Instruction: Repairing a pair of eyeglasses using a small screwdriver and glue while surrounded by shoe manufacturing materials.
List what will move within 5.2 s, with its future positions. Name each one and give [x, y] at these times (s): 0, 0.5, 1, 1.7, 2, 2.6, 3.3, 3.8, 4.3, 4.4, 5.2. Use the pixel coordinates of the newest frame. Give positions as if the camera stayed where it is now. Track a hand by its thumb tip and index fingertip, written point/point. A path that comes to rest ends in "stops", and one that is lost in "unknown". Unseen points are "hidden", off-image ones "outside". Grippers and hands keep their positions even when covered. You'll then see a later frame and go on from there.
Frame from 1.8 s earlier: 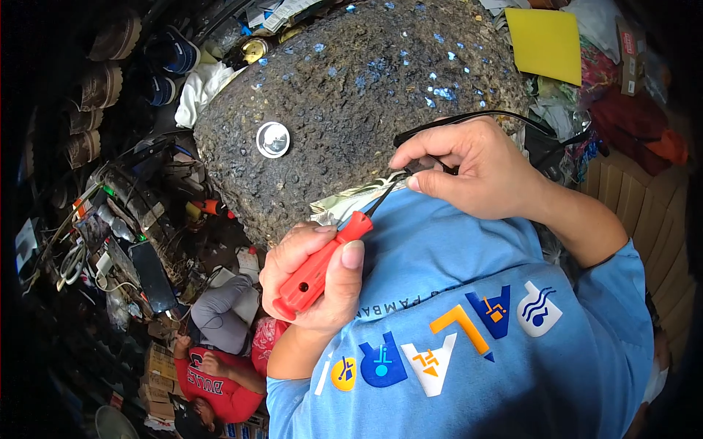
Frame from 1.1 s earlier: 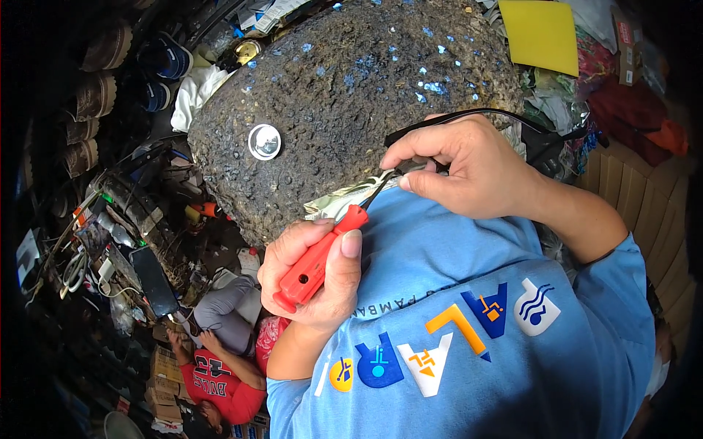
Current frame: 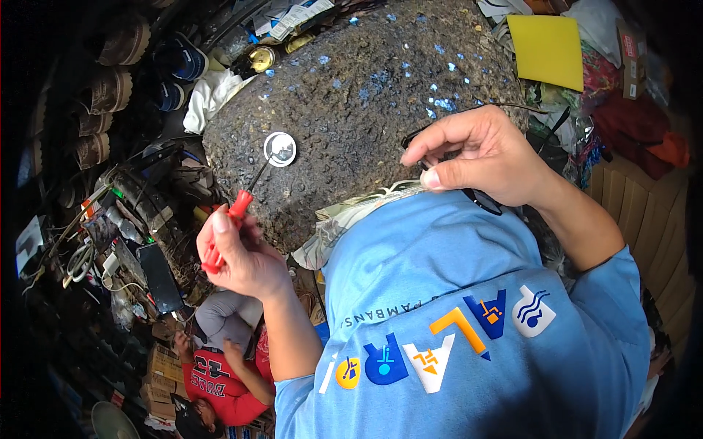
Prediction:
red-handled screwdriver: [238, 209] [251, 194] [252, 189] [251, 183] [251, 183] [251, 184] [253, 199] [254, 211] [351, 221] stops
black-framed eyeglasses: [459, 170] [453, 167] [452, 166] [453, 167] [451, 166] [458, 167] [455, 159] [459, 148] [473, 158] stops
left hand: [213, 224]/[223, 211] [235, 197]/[238, 195] [240, 192]/[240, 188] stops
right hand: [431, 180]/[411, 163] [432, 172]/[412, 155] [432, 167]/[413, 150] [434, 167]/[411, 147] [432, 168]/[408, 145] [432, 181]/[412, 158] [427, 168]/[412, 151] [424, 168]/[408, 156] [424, 173]/[405, 161] [425, 174]/[405, 162] [425, 179]/[406, 167]

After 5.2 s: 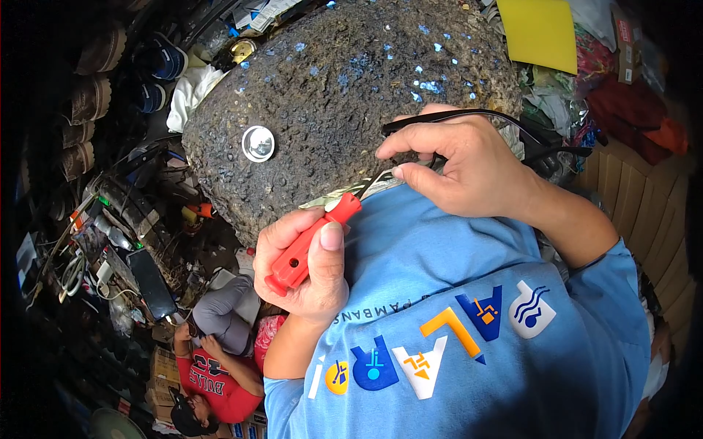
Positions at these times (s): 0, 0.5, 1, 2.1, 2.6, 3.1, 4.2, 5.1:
red-handled screwdriver: [335, 218] [328, 219] [214, 203] [238, 179] [233, 192] [337, 279] [349, 284] [344, 270]
black-framed eyeglasses: [461, 144] [455, 141] [447, 159] [483, 157] [469, 164] [450, 195] [443, 202] [475, 143]
left hand: [326, 228]/[307, 213] [308, 233]/[296, 216] [189, 227]/[200, 205] [230, 186]/[229, 179] [220, 205]/[217, 195] [359, 341]/[295, 291] [371, 333]/[312, 291] [350, 321]/[316, 274]
right hand: [411, 168]/[390, 156] [409, 171]/[388, 153] [446, 136]/[405, 116] [500, 84]/[446, 53] [477, 91]/[418, 78] [454, 125]/[395, 119] [440, 164]/[390, 153] [417, 181]/[399, 162]

